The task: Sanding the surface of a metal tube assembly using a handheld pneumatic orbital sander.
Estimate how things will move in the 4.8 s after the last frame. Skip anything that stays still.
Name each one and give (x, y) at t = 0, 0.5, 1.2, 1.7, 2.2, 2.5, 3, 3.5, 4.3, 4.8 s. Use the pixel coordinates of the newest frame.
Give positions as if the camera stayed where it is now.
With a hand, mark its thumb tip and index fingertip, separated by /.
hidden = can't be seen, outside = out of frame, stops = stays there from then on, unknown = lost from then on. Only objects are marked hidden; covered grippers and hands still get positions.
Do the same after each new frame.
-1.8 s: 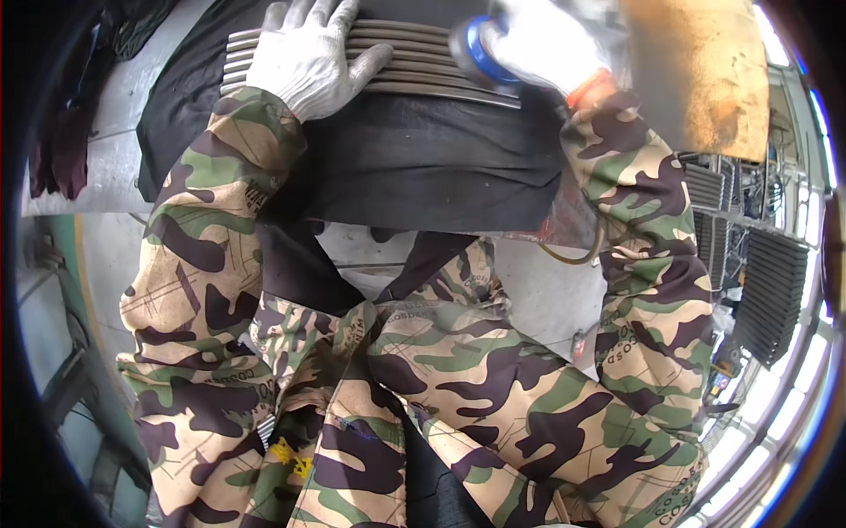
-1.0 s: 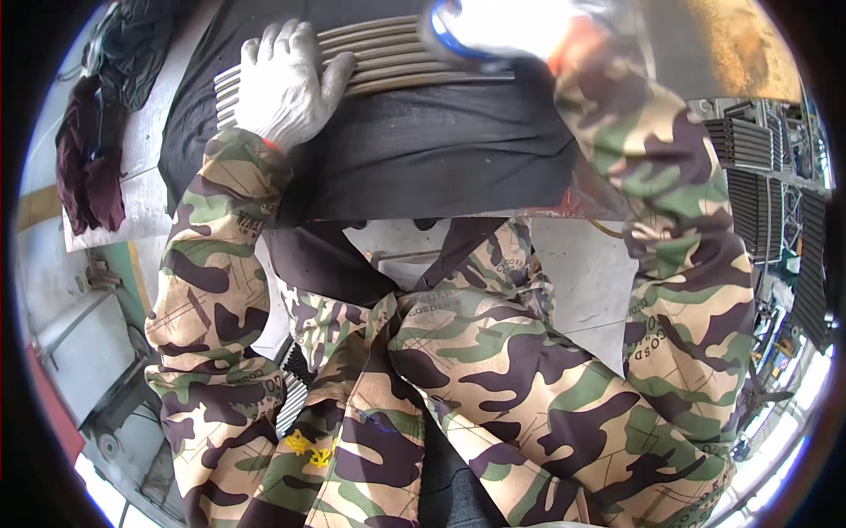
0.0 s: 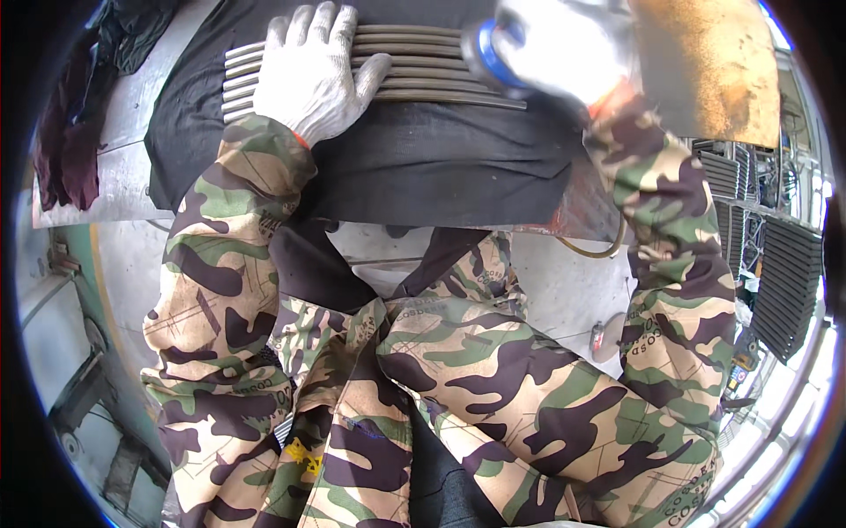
blue pneumatic orbital sander: (496, 57) (500, 56) (484, 36) (440, 53) (440, 28) (431, 37) (426, 59) (441, 20) (426, 67) (425, 81)
bunch of metal tubes: (377, 63) (380, 62) (379, 59) (367, 58) (380, 47) (372, 50) (367, 49) (373, 34) (372, 74) (381, 78)
left hand: (376, 55)/(352, 5) (381, 53)/(356, 4) (384, 49)/(358, 2) (370, 30)/outside (365, 19)/outside (346, 16)/outside (338, 24)/(313, 2) outside (349, 52)/(329, 23) (368, 46)/(349, 18)
right hand: (500, 30)/(518, 23) (499, 30)/(503, 16) (481, 9)/outside (438, 29)/(443, 14) outside (426, 5)/outside (427, 25)/(430, 11) outside (432, 47)/(436, 34) (426, 59)/(431, 41)

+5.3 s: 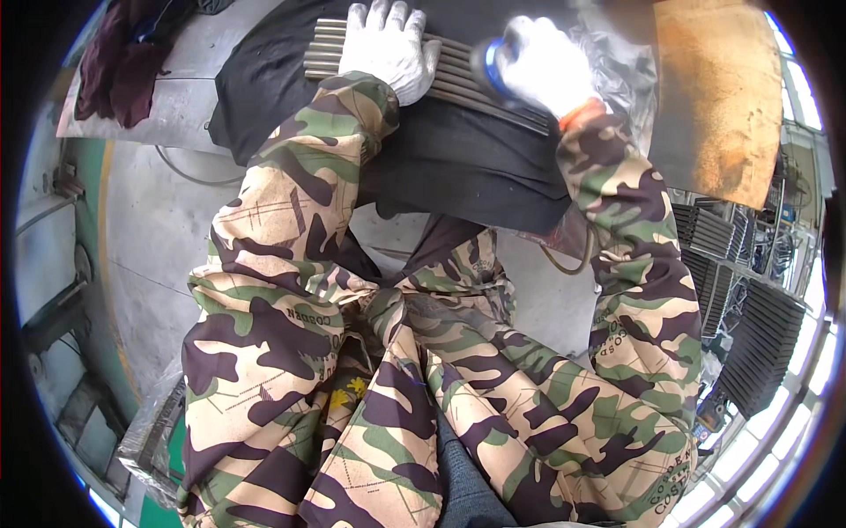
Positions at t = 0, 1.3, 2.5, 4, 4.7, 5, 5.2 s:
blue pneumatic orbital sander: (498, 67) (519, 95) (499, 88) (485, 79) (491, 91) (490, 84) (493, 73)
left hand: (432, 40)/(422, 10) (425, 45)/(418, 13) (422, 58)/(414, 21) (428, 50)/(421, 15) (433, 44)/(425, 9) stops
right hand: (502, 46)/(513, 35) (534, 76)/(540, 67) (512, 77)/(516, 64) (493, 58)/(503, 52) (498, 75)/(510, 68) (498, 67)/(509, 61) (502, 49)/(508, 44)

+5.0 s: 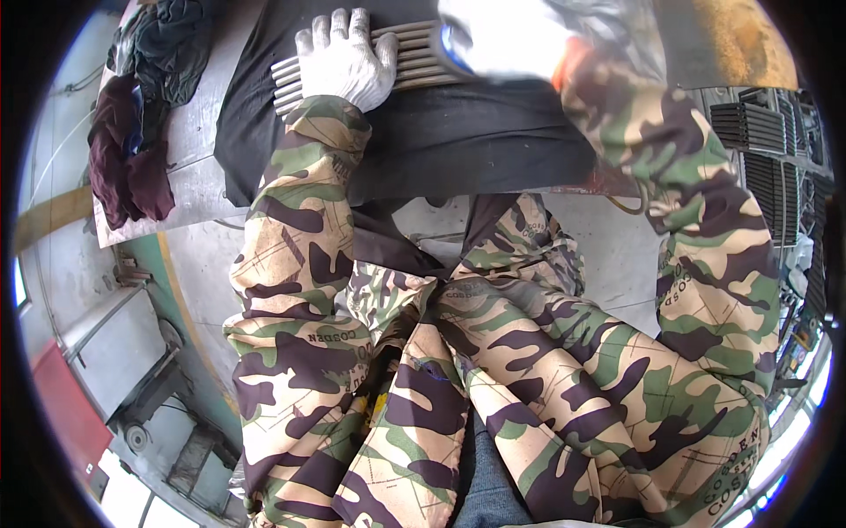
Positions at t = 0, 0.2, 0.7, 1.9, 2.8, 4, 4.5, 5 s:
blue pneumatic orbital sander: (456, 48) (455, 36) (484, 52) (488, 44) (447, 34) (449, 36) (468, 39) (473, 43)
bunch of metal tubes: (402, 57) (405, 55) (396, 56) (407, 67) (410, 70) (403, 73) (400, 75) (398, 67)
left hand: (386, 33)/(362, 7) (390, 34)/(368, 7) (377, 34)/(353, 7) (395, 61)/(368, 30) (389, 50)/(371, 29) (381, 48)/(351, 20) (375, 44)/(343, 18) (379, 30)/(349, 3)
right hand: (454, 27)/(464, 16) (448, 9)/(455, 0) (480, 36)/(484, 19) (485, 26)/(479, 13) (442, 17)/(440, 5) (440, 16)/(437, 3) (464, 18)/(461, 3) (471, 28)/(469, 14)

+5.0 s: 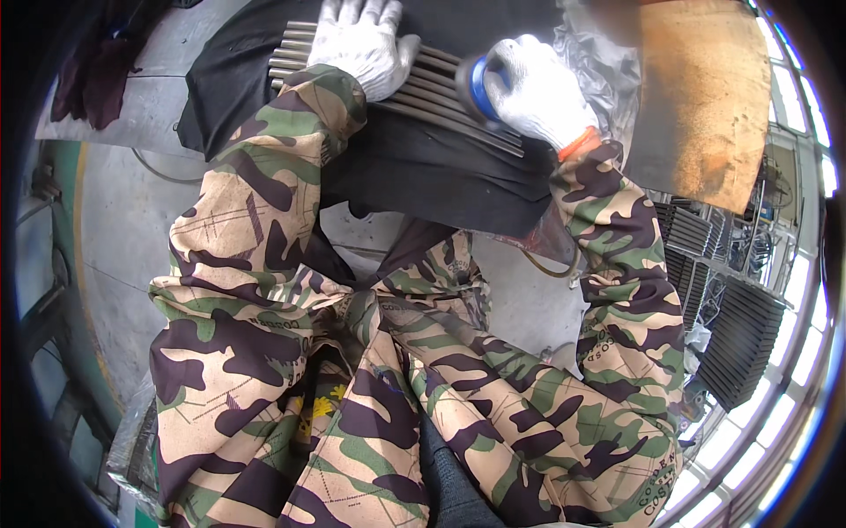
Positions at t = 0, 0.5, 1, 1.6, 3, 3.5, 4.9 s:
blue pneumatic orbital sander: (485, 90) (479, 89) (473, 78) (474, 71) (502, 87) (541, 193) (579, 153)
bunch of metal tubes: (404, 79) (406, 79) (409, 77) (410, 77) (406, 83) (419, 89) (409, 82)
left hand: (408, 37)/outside (413, 45)/(407, 10) (421, 63)/(427, 25) (410, 52)/(411, 16) (392, 57)/(386, 22) (321, 51)/(326, 17) (429, 120)/(442, 54)
right hand: (492, 77)/(496, 63) (486, 77)/(488, 61) (481, 61)/(484, 49) (482, 49)/(492, 40) (512, 66)/(514, 53) (541, 180)/(539, 162) (590, 148)/(597, 132)

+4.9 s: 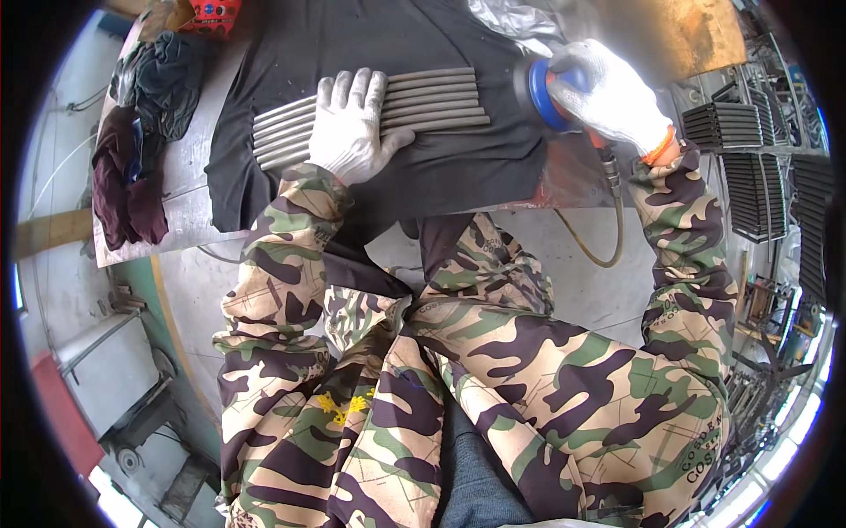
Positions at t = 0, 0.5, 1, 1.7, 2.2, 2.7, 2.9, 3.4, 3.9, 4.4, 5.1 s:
blue pneumatic orbital sander: (551, 94) (520, 94) (456, 80) (454, 81) (457, 75) (455, 78) (443, 87) (448, 80) (413, 76) (417, 77) (394, 75)
bunch of metal tubes: (370, 111) (371, 106) (373, 101) (373, 95) (374, 88) (374, 93) (367, 99) (373, 105) (369, 92) (374, 95) (361, 95)
left hand: (405, 133)/(383, 73) (367, 100)/(344, 60) (370, 91)/(342, 59) (365, 76)/(343, 51) (364, 64)/(342, 39) (364, 70)/(340, 46) (360, 76)/(337, 53) (368, 88)/(347, 59) (340, 69)/(317, 53) (342, 64)/(309, 51) (327, 80)/(297, 60)
right hand: (557, 84)/(558, 64) (525, 76)/(526, 63) (450, 57)/(452, 44) (452, 58)/(461, 46) (453, 51)/(463, 41) (454, 58)/(465, 47) (445, 65)/(455, 54) (438, 63)/(440, 44) (406, 60)/(408, 40) (406, 62)/(411, 42) (381, 57)/(387, 38)

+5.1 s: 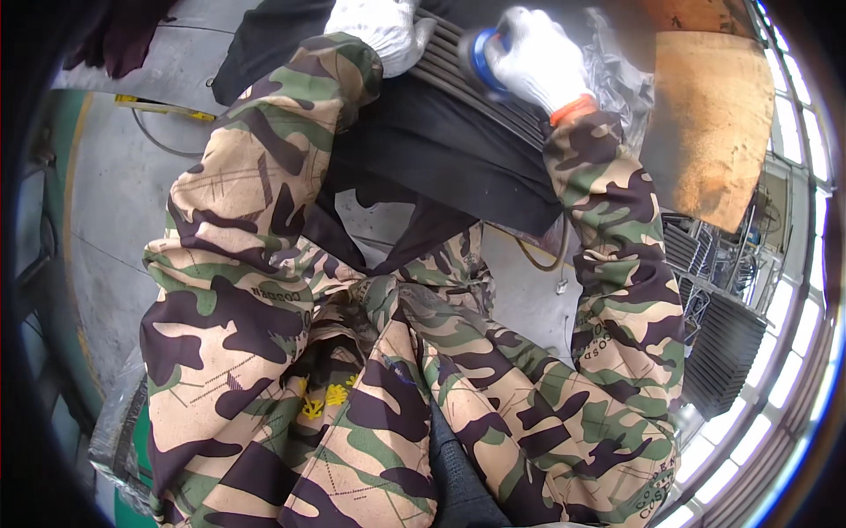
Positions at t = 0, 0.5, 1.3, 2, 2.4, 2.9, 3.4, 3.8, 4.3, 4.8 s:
blue pneumatic orbital sander: (488, 62) (467, 77) (478, 58) (469, 53) (464, 65) (467, 47) (464, 62) (464, 44) (469, 63) (515, 75)
bunch of metal tubes: (442, 55) (427, 55) (434, 62) (430, 64) (430, 65) (427, 69) (430, 63) (430, 64) (435, 63) (450, 72)
left hand: (425, 19)/outside (415, 27)/outside (413, 23)/outside (403, 29)/outside (408, 28)/outside (403, 33)/outside (411, 26)/outside stops
right hand: (493, 41)/(508, 29) (475, 56)/(487, 44) (491, 29)/(506, 26) (481, 26)/(495, 20) (479, 43)/(492, 34) (481, 25)/(491, 19) (484, 40)/(491, 31) (487, 26)/(491, 19) (491, 39)/(497, 34) (529, 54)/(540, 51)

